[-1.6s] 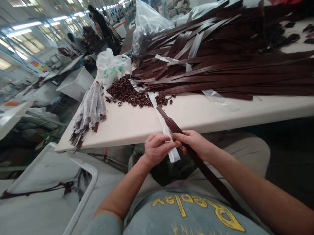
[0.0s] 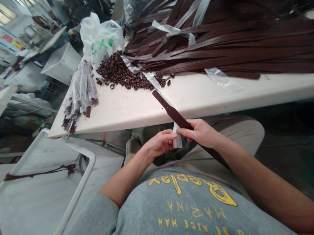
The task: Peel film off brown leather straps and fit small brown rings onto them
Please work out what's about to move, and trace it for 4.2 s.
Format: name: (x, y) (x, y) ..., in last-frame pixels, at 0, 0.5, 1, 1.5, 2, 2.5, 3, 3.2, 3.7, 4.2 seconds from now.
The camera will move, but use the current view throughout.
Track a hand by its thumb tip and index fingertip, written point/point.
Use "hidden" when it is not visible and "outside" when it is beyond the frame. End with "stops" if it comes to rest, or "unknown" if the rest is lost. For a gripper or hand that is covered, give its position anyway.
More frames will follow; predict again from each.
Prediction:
brown leather strap: (195, 133) (196, 131) (196, 130) (227, 146) (215, 152) (206, 150) (198, 145) (196, 140) (193, 145) (190, 147)
translucent plastic film sleeve: (168, 106) (169, 105) (169, 102) (168, 92) (173, 93) (163, 100) (175, 116) (181, 115) (178, 124) (176, 130)
left hand: (178, 136)/(174, 135) (182, 139)/(180, 135) (187, 141)/(184, 142) (176, 109)/(176, 115) (184, 112)/(182, 116) (187, 123)/(187, 126) (188, 125)/(191, 126) (198, 133)/(199, 128) (180, 125)/(182, 119) (162, 118)/(167, 113)
right hand: (177, 131)/(181, 135) (182, 131)/(179, 134) (184, 130)/(184, 134) (226, 144)/(226, 156) (216, 154)/(214, 161) (212, 157)/(207, 165) (200, 149)/(197, 157) (196, 145)/(196, 154) (192, 148)/(193, 156) (192, 150)/(195, 158)

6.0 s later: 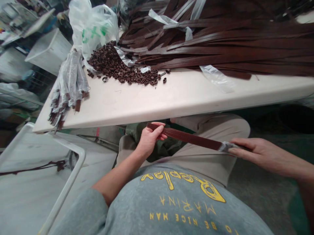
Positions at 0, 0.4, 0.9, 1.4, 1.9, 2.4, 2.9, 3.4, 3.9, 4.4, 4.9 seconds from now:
brown leather strap: (201, 142) (196, 143) (213, 146) (214, 147) (209, 144) (222, 140) (228, 130) (215, 138) (215, 145) (207, 145) (198, 143)
translucent plastic film sleeve: hidden hidden (242, 154) hidden hidden hidden (259, 149) (250, 154) (246, 158) (241, 158) (235, 160)
small brown ring: hidden hidden hidden hidden hidden (167, 75) (172, 96) (176, 122) (178, 131) (173, 130) (174, 133)
left hand: (165, 126)/(164, 126) (171, 126)/(172, 130) (179, 130)/(174, 138) (180, 133)/(176, 136) (180, 139)/(177, 138) (164, 83)/(169, 79) (173, 99)/(170, 95) (177, 128)/(174, 120) (182, 138)/(179, 128) (173, 133)/(170, 128) (175, 137)/(172, 131)

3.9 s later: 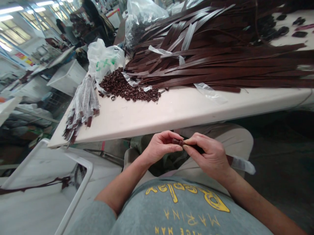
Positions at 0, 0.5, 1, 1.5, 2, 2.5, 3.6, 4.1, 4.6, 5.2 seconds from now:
brown leather strap: (213, 155) (207, 155) (199, 153) (195, 155) (190, 154) (181, 150) (121, 158) hidden hidden hidden
translucent plastic film sleeve: (242, 165) (239, 166) (235, 169) (235, 171) (231, 167) (198, 155) (108, 155) hidden hidden hidden
small brown ring: (179, 142) (174, 142) (176, 145) (176, 149) (175, 148) (163, 144) hidden hidden hidden hidden
translucent plastic film sleeve: (210, 93) (210, 93) (210, 93) (210, 93) (210, 93) (210, 93) (210, 93) (210, 93) (211, 92) (198, 110)
left hand: (183, 149)/(180, 140) (175, 144)/(172, 140) (177, 148)/(174, 143) (176, 153)/(174, 145) (176, 153)/(174, 147) (165, 147)/(163, 141) (97, 157)/(113, 141) unknown
right hand: (185, 144)/(184, 147) (186, 149)/(183, 145) (182, 150)/(180, 147) (188, 153)/(186, 154) (182, 155)/(182, 152) (197, 159)/(191, 146) unknown

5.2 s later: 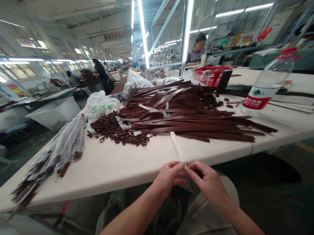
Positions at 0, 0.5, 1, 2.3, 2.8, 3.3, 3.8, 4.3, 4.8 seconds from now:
translucent plastic film sleeve: (181, 157) (173, 158) (175, 158) (158, 156) (161, 151) (164, 153) (166, 155) (170, 159) (181, 182)
brown leather strap: hidden hidden hidden (195, 134) (203, 141) outside outside outside (202, 233)
left hand: (185, 160)/(187, 164) (178, 174)/(181, 176) (183, 179)/(182, 179) (155, 167)/(155, 174) (163, 164)/(162, 167) (171, 165)/(172, 170) (179, 175)/(178, 178) (187, 189)/(188, 194) (189, 193)/(192, 193)
right hand: (187, 167)/(188, 173) (176, 163)/(176, 168) (172, 166)/(176, 171) (173, 129)/(172, 128) (194, 143)/(195, 142) outside outside unknown

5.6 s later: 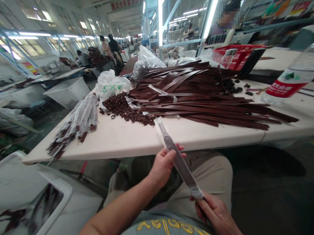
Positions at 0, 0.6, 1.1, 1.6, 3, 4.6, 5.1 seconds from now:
translucent plastic film sleeve: (179, 160) (178, 173) (190, 187) (194, 194) hidden hidden hidden
brown leather strap: (196, 191) (191, 194) (191, 189) (191, 190) (192, 181) (172, 182) (181, 177)
left hand: (179, 154)/(181, 150) (166, 144)/(168, 144) (179, 167)/(179, 165) (174, 165)/(175, 167) (163, 172)/(162, 161) (166, 183)/(165, 179) (135, 126)/(135, 126)
right hand: (194, 194)/(190, 202) (194, 200)/(190, 208) (198, 204)/(198, 217) (201, 210)/(207, 230) (185, 181)/(180, 172) unknown

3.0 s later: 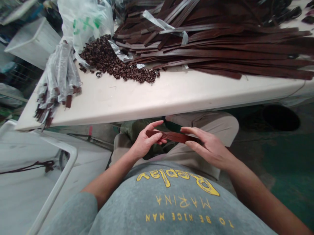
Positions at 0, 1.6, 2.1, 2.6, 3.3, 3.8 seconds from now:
translucent plastic film sleeve: hidden hidden hidden hidden (225, 142) (228, 134)
brown leather strap: (196, 140) (173, 141) (182, 136) (195, 131) (199, 132) (202, 131)
small brown ring: hidden hidden hidden (129, 76) (160, 116) (164, 122)
left hand: (164, 134)/(163, 123) (167, 142)/(166, 138) (128, 84)/(128, 85) (129, 79)/(129, 76) (160, 118)/(158, 115) (167, 118)/(168, 120)

